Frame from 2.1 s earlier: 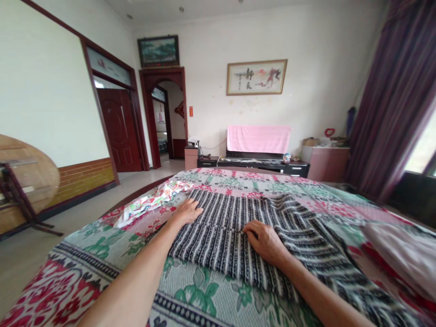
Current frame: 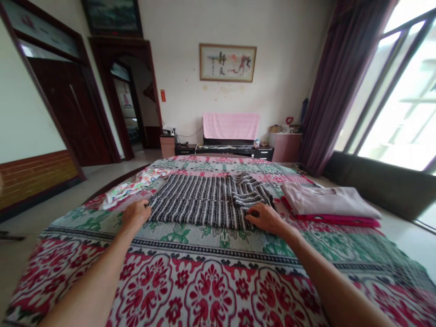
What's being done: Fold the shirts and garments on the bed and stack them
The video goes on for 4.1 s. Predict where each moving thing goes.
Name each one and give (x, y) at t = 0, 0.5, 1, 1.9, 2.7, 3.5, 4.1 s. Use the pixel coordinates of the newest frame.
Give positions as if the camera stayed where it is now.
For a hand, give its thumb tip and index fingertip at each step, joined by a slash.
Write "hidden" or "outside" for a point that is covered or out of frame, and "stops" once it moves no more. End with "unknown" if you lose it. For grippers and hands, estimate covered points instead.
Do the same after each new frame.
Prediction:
left hand: (149, 206)/(148, 203) (153, 203)/(149, 199) (154, 200)/(156, 198) (147, 206)/(152, 193) (140, 205)/(148, 204) (170, 202)/(170, 193) (199, 210)/(199, 197)
right hand: (248, 215)/(249, 216) (249, 213)/(249, 214) (249, 213)/(249, 214) (253, 215)/(251, 217) (256, 216)/(254, 218) (243, 209)/(238, 208) (235, 220)/(234, 204)

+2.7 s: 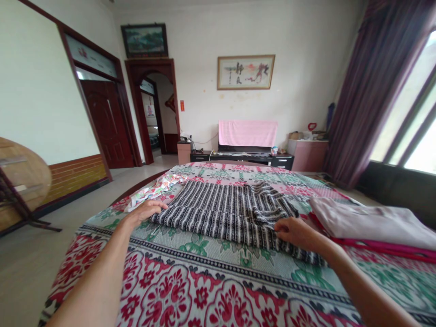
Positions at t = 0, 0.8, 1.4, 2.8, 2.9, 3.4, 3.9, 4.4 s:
left hand: (160, 210)/(167, 209) (188, 209)/(187, 200) (217, 221)/(216, 207) unknown
right hand: (280, 233)/(278, 236) (266, 224)/(259, 222) (256, 235)/(254, 217) (287, 213)/(282, 205) (286, 214)/(283, 206) (255, 219)/(253, 211) stops

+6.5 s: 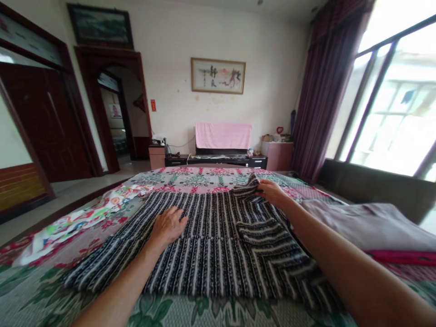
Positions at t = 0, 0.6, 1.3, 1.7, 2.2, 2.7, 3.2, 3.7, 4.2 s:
left hand: (185, 217)/(183, 213) (185, 217)/(183, 212) (185, 216)/(182, 216) (165, 211)/(167, 208) (159, 211)/(165, 211) (163, 212)/(160, 214) (175, 217)/(171, 213) (188, 212)/(186, 204) (190, 220)/(183, 208)
right hand: (255, 186)/(257, 186) (263, 203)/(260, 208) (272, 204)/(261, 205) (275, 216)/(267, 221) (271, 219)/(262, 220) (275, 218)/(265, 222) (266, 225)/(262, 225) (255, 217)/(255, 223) (226, 245)/(223, 224)

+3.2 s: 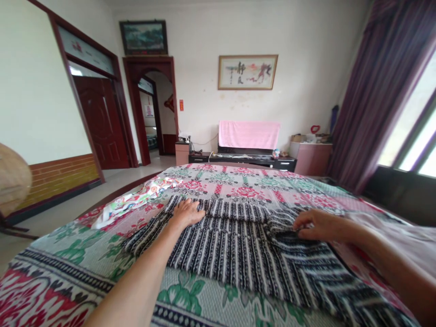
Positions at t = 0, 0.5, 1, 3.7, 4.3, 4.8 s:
black and white striped knit cardigan: (235, 239) (234, 238) (233, 238) (239, 240) (245, 242) (243, 242)
left hand: (203, 211)/(199, 207) (215, 207)/(213, 200) (216, 215)/(209, 203) (286, 239)/(284, 243) (285, 237)/(283, 242) (284, 245)/(288, 245)
right hand: (299, 232)/(294, 232) (286, 222)/(286, 228) (254, 244)/(250, 223) (315, 222)/(305, 211) unknown

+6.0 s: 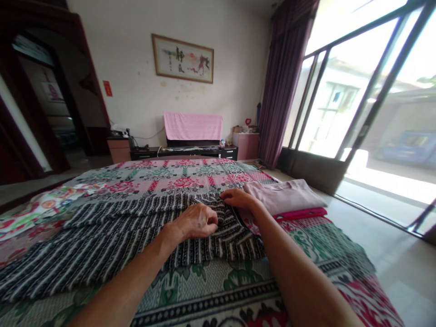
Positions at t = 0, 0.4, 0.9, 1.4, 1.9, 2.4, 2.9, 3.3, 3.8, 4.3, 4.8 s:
left hand: (213, 225)/(216, 227) (236, 250)/(233, 241) (240, 250)/(239, 254) (246, 257)/(245, 255) (249, 268)/(258, 261) (179, 204)/(183, 200) (176, 208)/(182, 206) (173, 204)/(178, 203) (169, 207)/(175, 204) (165, 206)/(171, 204) (164, 205)/(168, 206)
right hand: (227, 202)/(220, 201) (228, 204)/(220, 202) (227, 205)/(219, 199) (227, 204)/(220, 199) (227, 204)/(219, 199) (224, 199)/(217, 197) (224, 191)/(214, 192) (217, 198)/(210, 198) (193, 219)/(195, 211) (202, 213)/(194, 210) (198, 215)/(190, 212)

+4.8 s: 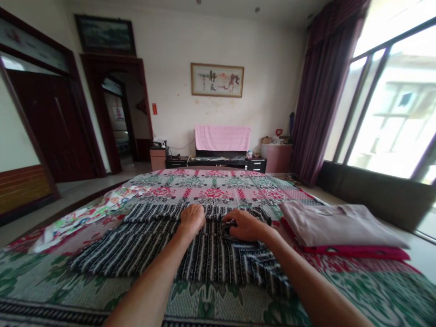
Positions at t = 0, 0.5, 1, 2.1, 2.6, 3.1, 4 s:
black and white striped knit cardigan: (203, 239) (201, 242) (201, 241) (201, 242) (199, 243) (193, 241) (182, 238)
left hand: (198, 214)/(201, 216) (172, 217)/(178, 215) (179, 212)/(184, 209) (178, 215)/(173, 210) (132, 212)/(125, 219) unknown
right hand: (231, 230)/(223, 226) (220, 229)/(218, 217) (221, 231)/(218, 217) (220, 232)/(215, 224) (220, 232)/(214, 224) (219, 232)/(215, 223) (159, 226)/(154, 223)

